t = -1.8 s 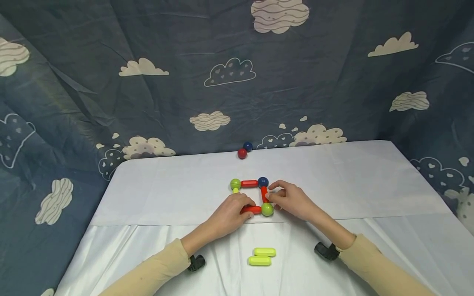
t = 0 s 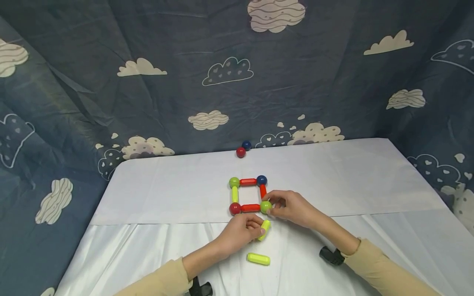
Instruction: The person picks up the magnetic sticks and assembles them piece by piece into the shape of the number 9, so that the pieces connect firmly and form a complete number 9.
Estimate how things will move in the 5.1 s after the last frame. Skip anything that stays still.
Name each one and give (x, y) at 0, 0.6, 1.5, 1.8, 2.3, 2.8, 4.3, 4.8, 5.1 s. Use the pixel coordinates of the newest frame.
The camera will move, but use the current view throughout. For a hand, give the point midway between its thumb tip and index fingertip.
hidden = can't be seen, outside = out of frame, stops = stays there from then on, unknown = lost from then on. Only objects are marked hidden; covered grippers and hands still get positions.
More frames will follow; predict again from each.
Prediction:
lime green magnetic stick: (264, 230) (269, 223) stops
red magnetic ball: (241, 152) (241, 152) (241, 152) (241, 152) (241, 152) (241, 152) (267, 220) (271, 244) (271, 243)
left hand: (272, 228) (275, 219) (273, 218) (255, 198) (241, 162) (244, 153) (275, 220) (279, 244) (279, 243)
right hand: (272, 207) (272, 206) (272, 206) (271, 206) (271, 207) (271, 207) (273, 207) (274, 205) (282, 216)

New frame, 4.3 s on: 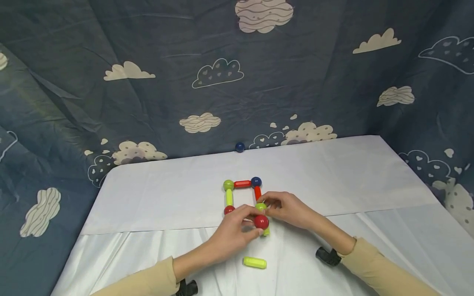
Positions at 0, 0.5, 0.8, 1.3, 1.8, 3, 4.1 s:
lime green magnetic stick: (255, 263) (255, 263) (255, 263) (255, 263) (255, 263) (255, 263) (250, 244)
red magnetic ball: (261, 222) (266, 246) stops
left hand: (269, 222) (274, 245) (274, 245) (274, 244) (275, 243) (264, 249) (256, 244)
right hand: (267, 208) (268, 207) (276, 217) (272, 228) (272, 228) (272, 242) (272, 242)

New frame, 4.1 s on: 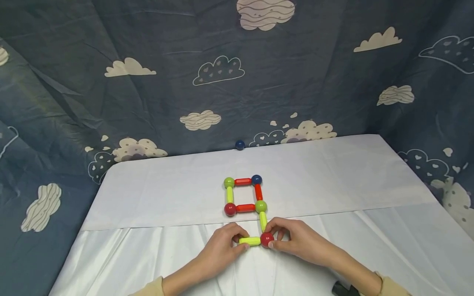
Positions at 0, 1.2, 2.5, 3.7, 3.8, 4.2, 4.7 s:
dark blue magnetic ball: (240, 145) (240, 145) (230, 148) (229, 243) stops
left hand: (255, 241) (240, 144) (239, 150) (239, 243) stops
right hand: (272, 239) (272, 240) (272, 240) (269, 235) (267, 234) (254, 241) (254, 243)

